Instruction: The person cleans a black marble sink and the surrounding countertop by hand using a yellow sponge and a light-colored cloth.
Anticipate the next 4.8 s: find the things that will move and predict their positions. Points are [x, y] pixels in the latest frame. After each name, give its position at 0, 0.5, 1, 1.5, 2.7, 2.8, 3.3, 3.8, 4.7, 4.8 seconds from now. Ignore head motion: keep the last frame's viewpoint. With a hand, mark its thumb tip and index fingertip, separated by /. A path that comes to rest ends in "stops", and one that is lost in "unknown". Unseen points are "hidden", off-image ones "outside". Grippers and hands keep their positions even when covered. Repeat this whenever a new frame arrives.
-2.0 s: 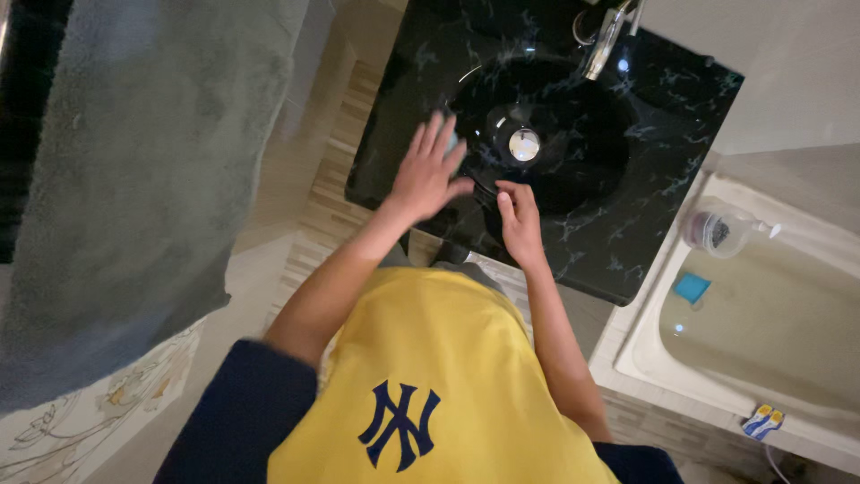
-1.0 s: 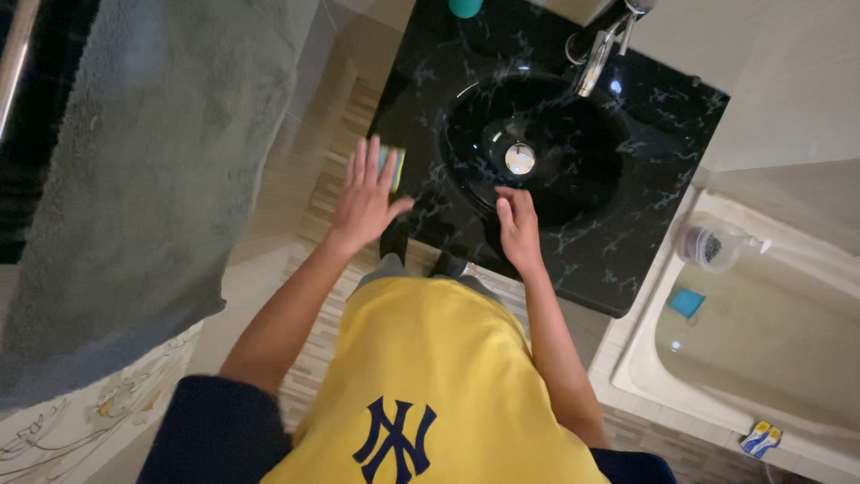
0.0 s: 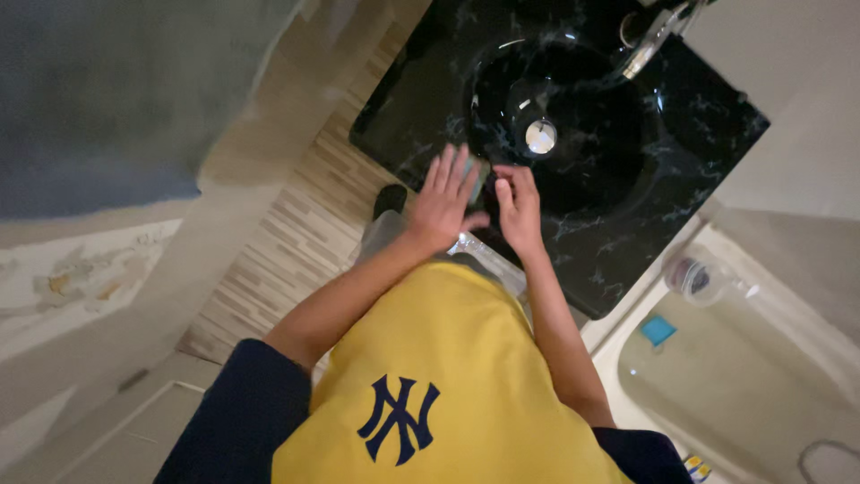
yellow and green sponge: [468, 179] [389, 139] [403, 149] [418, 160] [422, 181] [456, 213] [435, 193] [497, 216] [435, 188] [433, 188]
left hand: [488, 217]/[472, 158] [420, 146]/[372, 133] [356, 136]/[360, 146] [456, 167]/[403, 157] [382, 159]/[388, 134] [385, 165]/[394, 139] [405, 174]/[423, 153] [416, 156]/[433, 143] [431, 139]/[454, 120] [430, 140]/[453, 123]
right hand: [500, 180]/[498, 170] [506, 177]/[504, 168] [509, 178]/[505, 170] [512, 173]/[508, 164] [387, 213]/[414, 169] [414, 231]/[455, 199] [385, 196]/[438, 175] [452, 200]/[508, 208] [459, 175]/[443, 179] [480, 189]/[462, 166]

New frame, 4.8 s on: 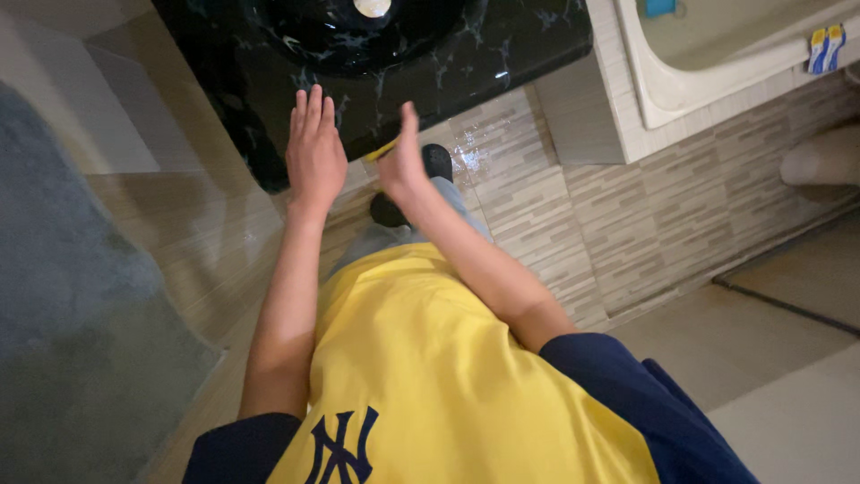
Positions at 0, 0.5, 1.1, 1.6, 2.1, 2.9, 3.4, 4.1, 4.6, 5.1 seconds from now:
yellow and green sponge: [384, 149] [562, 62] [556, 65] [552, 68] [418, 146] [401, 177] [296, 211] [464, 132] [409, 127] [462, 71]
left hand: [332, 132]/[326, 99] [337, 123]/[332, 92] [346, 122]/[339, 89] [345, 128]/[339, 93] [334, 157]/[314, 120] [307, 243]/[288, 227] [279, 253]/[259, 238] [315, 200]/[290, 174] [317, 186]/[293, 161] [316, 176]/[305, 154]
right hand: [407, 105]/[381, 105] [566, 37]/[552, 28] [621, 20]/outside [544, 56]/[554, 71] [449, 110]/[414, 109] [403, 150]/[391, 147] [304, 202]/[296, 201] [459, 128]/[451, 118] [355, 166]/[387, 119] [428, 87]/[461, 48]

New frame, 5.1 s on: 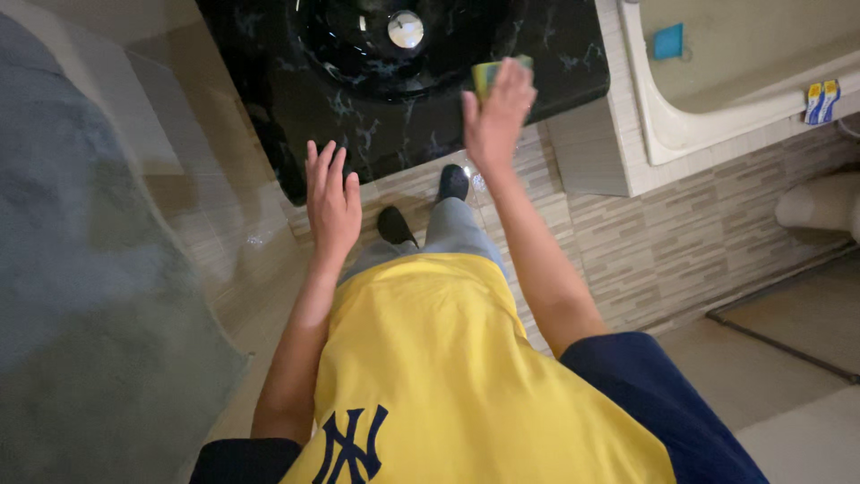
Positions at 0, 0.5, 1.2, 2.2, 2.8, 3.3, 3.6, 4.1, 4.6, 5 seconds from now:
yellow and green sponge: [500, 81] [545, 87] [521, 85] [444, 152] [445, 111] [511, 43] [462, 109] [478, 20] outside [491, 69]
left hand: [352, 174]/[343, 151] [357, 175]/[348, 154] [368, 176]/[358, 151] [383, 166]/[369, 133] [389, 169]/[377, 138] [393, 166]/[381, 137] [396, 163]/[384, 132] [404, 162]/[392, 133] [404, 150]/[387, 131] [406, 147]/[394, 131]
right hand: [465, 94]/[501, 59] [496, 106]/[544, 70] [479, 107]/[522, 65] [416, 193]/[437, 140] [416, 152]/[441, 96] [466, 67]/[511, 16] [436, 155]/[455, 98] [442, 68]/[467, 8] [480, 25]/outside [463, 127]/[484, 64]

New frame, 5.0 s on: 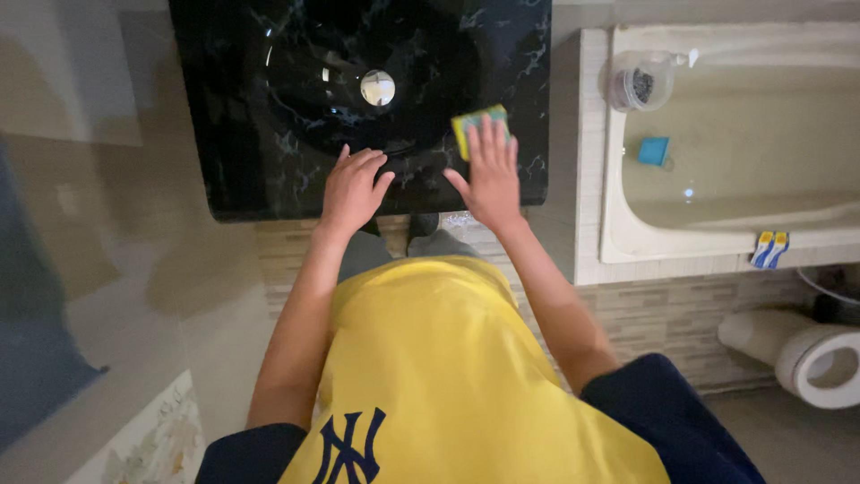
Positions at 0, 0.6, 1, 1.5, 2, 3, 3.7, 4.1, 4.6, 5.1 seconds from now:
yellow and green sponge: [481, 132] [493, 95] [527, 126] [502, 79] outside outside outside outside hidden hidden
left hand: [390, 174]/[383, 158] [386, 168]/[385, 159] [387, 164]/[384, 158] [433, 72]/[430, 28] [414, 83]/[406, 44] [379, 107]/[371, 75] [348, 104]/[339, 80] [324, 112]/[314, 90] [308, 105]/[297, 81] [312, 107]/[301, 81]
right hand: [445, 173]/[476, 127] [449, 122]/[487, 86] [475, 139]/[524, 112] [464, 117]/[497, 74] [445, 19]/outside outside outside outside outside outside

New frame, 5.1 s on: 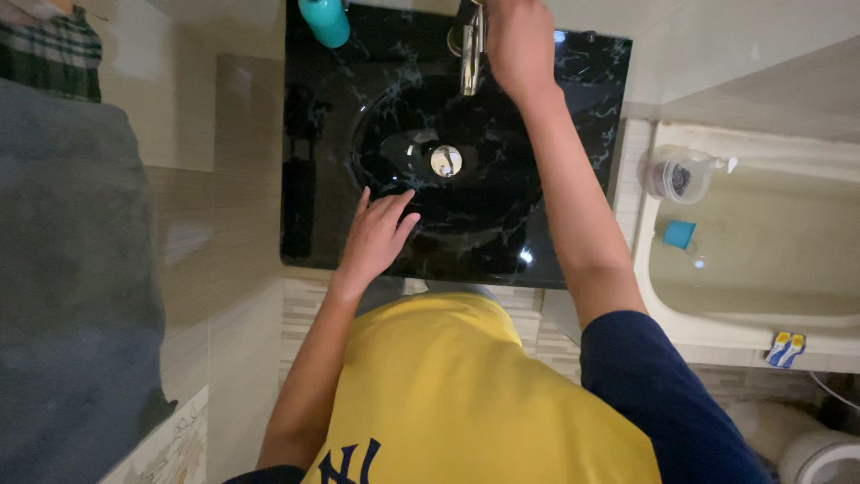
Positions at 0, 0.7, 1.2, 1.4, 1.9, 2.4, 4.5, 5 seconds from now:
yellow and green sponge: hidden hidden [466, 7] [474, 10] [470, 58] [478, 49] [505, 24] [603, 30]
left hand: [417, 217]/[409, 192] [408, 221]/[401, 197] [402, 222]/[394, 198] [401, 222]/[393, 199] [398, 218]/[390, 195] [393, 218]/[385, 194] [398, 230]/[390, 209] [425, 191]/[416, 166]
right hand: [491, 8]/outside [454, 28]/[452, 17] [434, 52]/[439, 54] [451, 60]/[458, 62] [459, 101]/[447, 76] [491, 61]/[484, 51] [506, 0]/outside [621, 18]/[621, 7]

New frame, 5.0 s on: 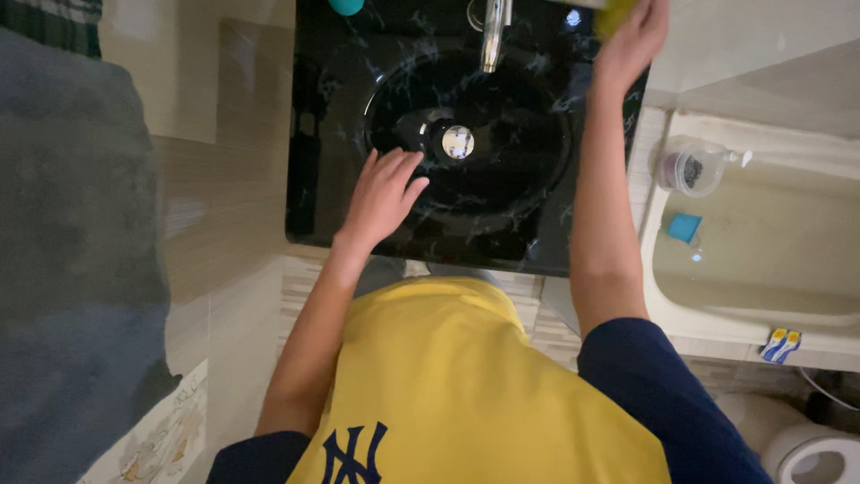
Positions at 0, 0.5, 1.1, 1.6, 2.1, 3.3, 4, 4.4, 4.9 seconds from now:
yellow and green sponge: [617, 16] [518, 50] [586, 46] [639, 71] [609, 132] [489, 104] [408, 194] [418, 88] [409, 203]
left hand: [425, 181]/[417, 156] [422, 184]/[415, 161] [413, 197]/[410, 177] [428, 202]/[425, 181] [424, 203]/[421, 183] [418, 214]/[412, 195] [375, 212]/[370, 192] [322, 214]/[316, 196] [330, 216]/[336, 207]
right hand: [636, 4]/outside [472, 92]/[511, 43] [530, 76]/[592, 38] [570, 90]/[634, 59] [559, 155]/[608, 121] [486, 155]/[480, 105] [397, 232]/[405, 184] [369, 104]/[419, 81] [403, 235]/[403, 200]

